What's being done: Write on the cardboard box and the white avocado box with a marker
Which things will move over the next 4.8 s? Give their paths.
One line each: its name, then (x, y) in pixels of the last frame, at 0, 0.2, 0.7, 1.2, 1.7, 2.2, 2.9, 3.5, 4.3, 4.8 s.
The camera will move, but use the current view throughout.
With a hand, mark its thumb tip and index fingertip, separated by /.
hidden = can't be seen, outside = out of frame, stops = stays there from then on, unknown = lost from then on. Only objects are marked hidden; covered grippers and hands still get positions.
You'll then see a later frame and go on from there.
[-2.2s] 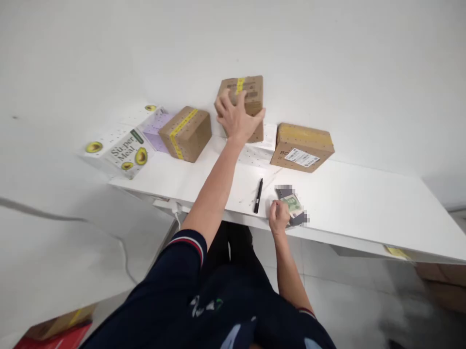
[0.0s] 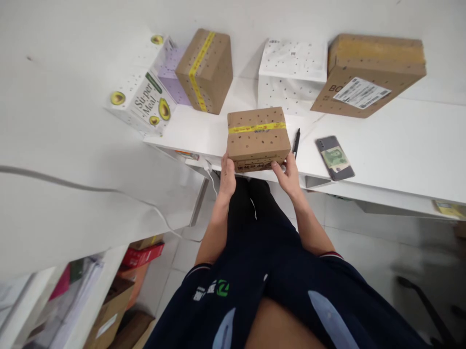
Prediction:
small cardboard box with yellow tape: (258, 139) (259, 136) (260, 138) (255, 128) (254, 126) (244, 129) (253, 130) (256, 129) (248, 127) (247, 128)
black marker: (296, 142) (296, 142) (296, 142) (296, 142) (296, 142) (296, 142) (298, 140) (334, 110) (270, 100) (269, 100)
left hand: (226, 157)/(232, 149) (232, 155)/(234, 143) (228, 153)/(231, 140) (224, 146)/(230, 135) (230, 149)/(229, 138) (248, 157)/(238, 137) (257, 152)/(256, 137) (251, 150)/(247, 141) stops
right hand: (273, 163)/(278, 146) (276, 155)/(282, 138) (286, 149)/(290, 132) (288, 139)/(289, 127) (291, 138)/(286, 132) (287, 141)/(274, 144) (295, 148)/(293, 140) (322, 95)/(309, 101) (241, 111)/(247, 117) (240, 113)/(245, 119)

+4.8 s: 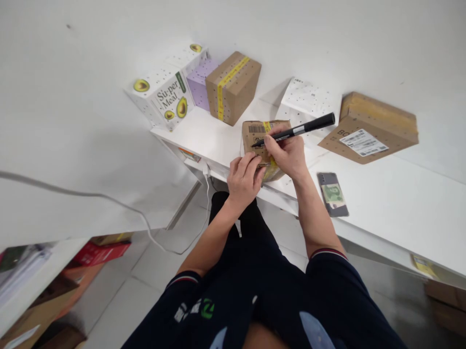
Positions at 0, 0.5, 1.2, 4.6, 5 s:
black marker: (294, 131) (314, 133) (292, 173) (295, 169) (295, 169)
smartphone with banknote in case: (333, 194) (333, 194) (333, 194) (255, 195) (279, 193)
left hand: (264, 168)/(261, 158) (263, 168)/(261, 158) (263, 169)/(260, 157) (234, 209)/(224, 185) unknown
right hand: (263, 135)/(266, 141) (289, 125)/(282, 129) (297, 168)/(291, 155) (274, 183)/(236, 181) (299, 188)/(266, 182)

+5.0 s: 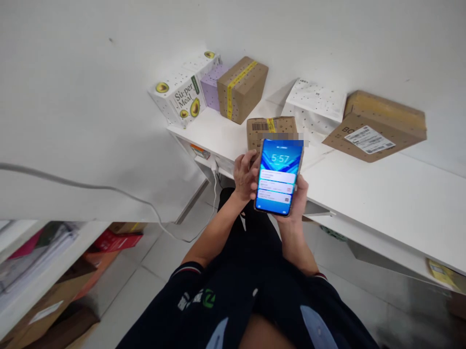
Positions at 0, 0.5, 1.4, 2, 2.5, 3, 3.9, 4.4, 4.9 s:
small cardboard box with yellow tape: (274, 142) (274, 144) (231, 137) (204, 111) stops
white avocado box: (314, 110) (314, 110) (314, 110) (314, 110) (314, 110) (280, 109) (270, 152) stops
smartphone with banknote in case: (279, 176) (337, 183) (339, 192) stops
right hand: (298, 172)/(267, 168) (327, 187)/(339, 180) (249, 155)/(252, 140) (254, 162)/(251, 158) (333, 131)/(328, 129) (306, 144)/(303, 144) (292, 183)/(293, 173) (306, 160)/(303, 157) (293, 179)/(301, 170)

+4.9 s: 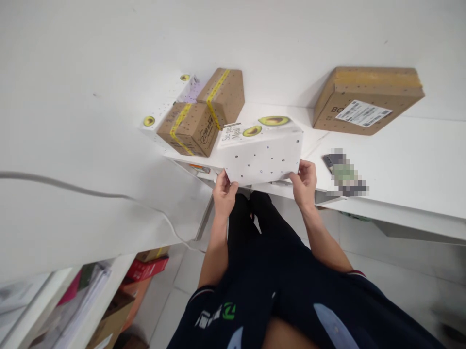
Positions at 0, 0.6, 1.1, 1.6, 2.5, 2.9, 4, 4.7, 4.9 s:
white avocado box: (261, 151) (261, 154) (261, 148) (262, 151) (268, 152) (270, 153) (263, 151) (260, 149) (260, 149)
black marker: (296, 150) (296, 150) hidden hidden hidden hidden (291, 120) (298, 131) (295, 132)
left hand: (239, 181)/(228, 167) (227, 179)/(228, 172) (232, 178)/(226, 166) (235, 182)/(230, 176) (238, 169)/(232, 161) (239, 167)/(233, 158) (255, 171)/(252, 160) (259, 169)/(255, 158) (260, 168)/(254, 158)
right hand: (291, 173)/(297, 163) (294, 179)/(293, 174) (291, 173)/(295, 163) (287, 182)/(289, 174) (299, 164)/(301, 155) unknown

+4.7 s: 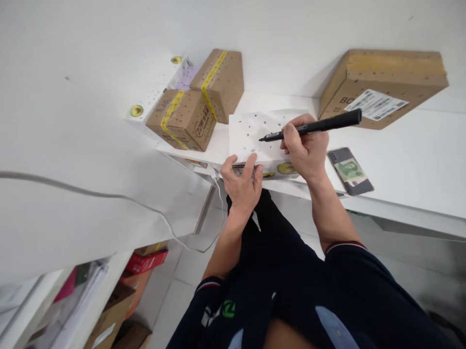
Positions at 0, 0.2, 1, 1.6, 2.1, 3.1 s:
white avocado box: (263, 145) (262, 146) (264, 146) (265, 146) (272, 146) (272, 144)

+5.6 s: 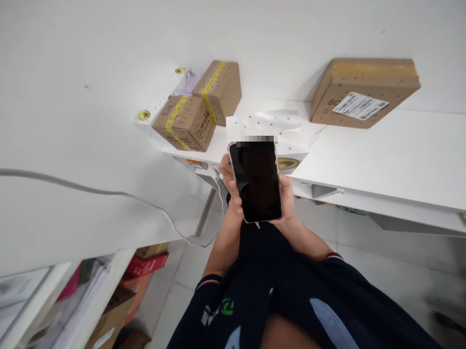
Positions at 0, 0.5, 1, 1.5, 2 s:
white avocado box: hidden hidden (265, 132) (266, 144) (267, 144)
smartphone with banknote in case: (256, 180) (257, 180) (271, 179) (347, 161) (338, 162)
right hand: (276, 171)/(244, 174) (276, 169)/(241, 173) (292, 170)/(257, 170) (340, 170)/(351, 156) (328, 169)/(337, 158)

